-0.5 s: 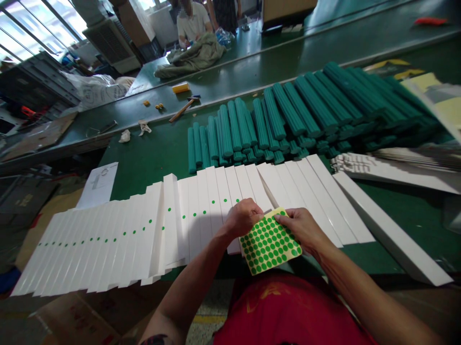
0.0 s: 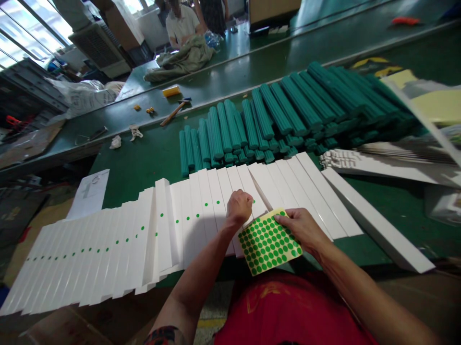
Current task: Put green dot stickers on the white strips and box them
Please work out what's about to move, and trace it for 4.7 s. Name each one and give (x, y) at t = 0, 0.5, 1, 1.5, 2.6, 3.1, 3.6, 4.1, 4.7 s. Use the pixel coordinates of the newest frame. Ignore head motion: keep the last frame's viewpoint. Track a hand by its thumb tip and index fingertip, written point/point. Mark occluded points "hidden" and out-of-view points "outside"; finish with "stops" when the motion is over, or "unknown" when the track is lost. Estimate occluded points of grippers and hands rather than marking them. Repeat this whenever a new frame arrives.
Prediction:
sheet of green dot stickers: (269, 242) (272, 238) (274, 238) (288, 244) (381, 245) (350, 230) (324, 236) (340, 236) (351, 232)
left hand: (250, 199)/(252, 203) (256, 209)/(255, 219) (262, 211)/(263, 213) (268, 194)/(270, 197) (289, 218)/(278, 215) (296, 207)/(294, 215) (299, 221)/(300, 204) (323, 227)/(314, 201) (335, 221)/(322, 207)
right hand: (273, 218)/(274, 223) (277, 215)/(278, 220) (278, 216)/(280, 221) (290, 220)/(292, 226) (389, 224)/(384, 225) (361, 209)/(355, 212) (343, 218)/(332, 195) (350, 225)/(345, 230) (355, 217)/(354, 221)

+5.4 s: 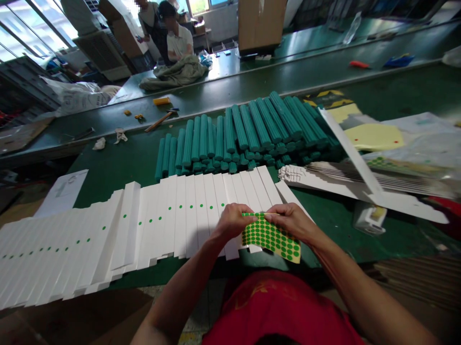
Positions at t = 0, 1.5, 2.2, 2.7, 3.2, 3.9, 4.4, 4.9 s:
sheet of green dot stickers: (270, 236) (300, 241) (364, 286) (359, 281) (339, 257) (313, 249) (314, 247) (309, 242)
left hand: (256, 219)/(254, 217) (283, 206)/(285, 208) (310, 222)/(310, 223) (304, 216)/(306, 220) (315, 225)/(313, 231) (290, 212)/(291, 214) (274, 197)/(276, 198) (286, 216)/(287, 219)
right hand: (264, 217)/(265, 223) (295, 223)/(297, 227) (360, 264)/(356, 270) (355, 258)/(353, 265) (334, 237)/(334, 244) (310, 231)/(311, 237) (310, 229)/(309, 235) (304, 224)/(305, 229)

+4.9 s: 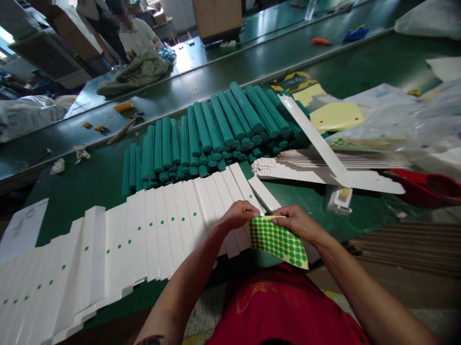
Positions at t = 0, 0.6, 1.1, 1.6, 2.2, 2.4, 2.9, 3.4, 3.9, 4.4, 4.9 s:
sheet of green dot stickers: (278, 240) (275, 240) (274, 239) (266, 236) (262, 238) (263, 238) (262, 239) (255, 241) (253, 242) (256, 243) (258, 244)
left hand: (256, 216)/(258, 218) (246, 202)/(247, 203) (235, 198)/(237, 199) (243, 213)/(243, 218) (225, 203)/(228, 206) (223, 201)/(226, 204) (224, 201)/(222, 196) (230, 219)/(232, 222) (216, 209)/(220, 211) (214, 206)/(218, 207) (213, 201)/(215, 200)
right hand: (272, 222)/(275, 227) (270, 223)/(273, 227) (269, 221)/(271, 226) (261, 220)/(262, 224) (256, 221)/(256, 225) (257, 221)/(258, 224) (255, 222)/(255, 226) (248, 224)/(250, 228) (247, 225)/(250, 229) unknown

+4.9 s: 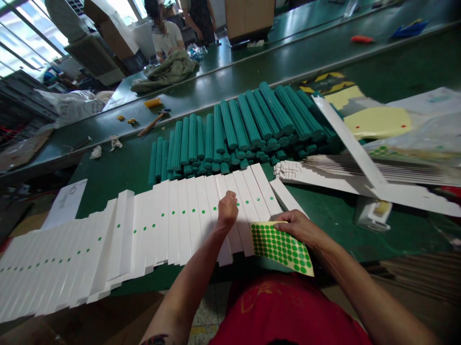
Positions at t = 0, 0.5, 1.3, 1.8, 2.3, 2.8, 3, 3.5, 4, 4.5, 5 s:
sheet of green dot stickers: (281, 246) (233, 258) (266, 267) (255, 261) (301, 252) (269, 252) (248, 244) (223, 224) (219, 228) (217, 235) (219, 241)
long white box: (194, 217) (194, 217) (194, 217) (211, 219) (260, 203) (238, 214) stops
left hand: (234, 198)/(236, 197) (202, 226)/(200, 214) (248, 234)/(239, 217) (222, 233)/(210, 217) (273, 226)/(263, 209) (251, 241)/(248, 212) (233, 237)/(228, 212) (203, 230)/(201, 206) (213, 238)/(202, 206) (193, 225)/(198, 206) (217, 235)/(208, 209)
right hand: (274, 228)/(275, 232) (228, 242)/(228, 241) (260, 242)/(263, 246) (255, 240)/(257, 242) (303, 230)/(304, 234) (267, 228)/(268, 235) (245, 236)/(241, 212) (232, 217)/(247, 193) (229, 226)/(228, 218) (230, 227)/(225, 217) (223, 230)/(221, 226)

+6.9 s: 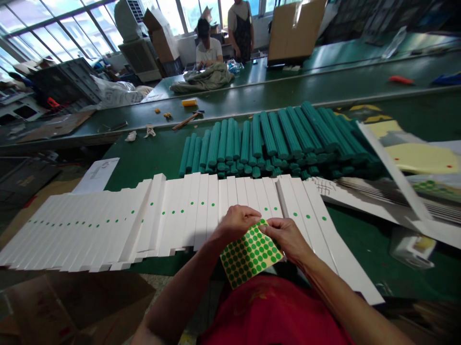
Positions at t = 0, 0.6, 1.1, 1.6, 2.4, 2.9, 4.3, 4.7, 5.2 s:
sheet of green dot stickers: (251, 253) (251, 260) (259, 263) (262, 259) (256, 252) (255, 255) (252, 249) stops
left hand: (259, 219)/(261, 219) (260, 222)/(262, 226) (254, 208)/(255, 210) (253, 207)/(252, 202) (260, 223)/(263, 227) (242, 210)/(244, 211) (252, 224)/(254, 231) (240, 214)/(241, 215) (231, 209)/(234, 210)
right hand: (260, 228)/(265, 235) (261, 231)/(267, 237) (267, 238)/(269, 242) (272, 234)/(277, 241) (264, 230)/(270, 235) (263, 233)/(265, 236) (258, 228)/(262, 234) stops

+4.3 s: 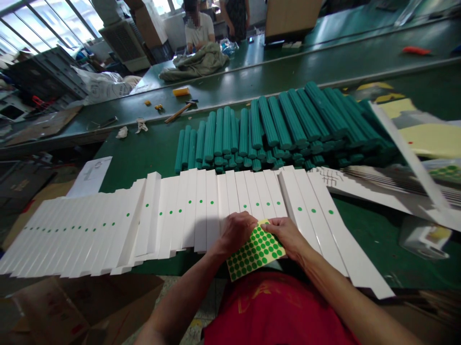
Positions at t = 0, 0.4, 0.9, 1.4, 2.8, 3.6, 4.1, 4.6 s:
sheet of green dot stickers: (255, 250) (253, 250) (255, 252) (255, 249) (246, 223) (257, 221) (257, 223) (225, 223)
left hand: (254, 223)/(256, 230) (240, 211)/(241, 212) (231, 205)/(234, 207) (234, 203)/(232, 201) (232, 231)/(224, 214) (221, 220)/(196, 206) (217, 215)/(198, 201) (210, 206)/(188, 202)
right hand: (260, 227)/(265, 233) (260, 228)/(261, 232) (262, 230)/(265, 234) (264, 226)/(267, 232) (244, 220)/(244, 214) (254, 221)/(255, 218) (255, 222)/(255, 218) (223, 226)/(223, 216)

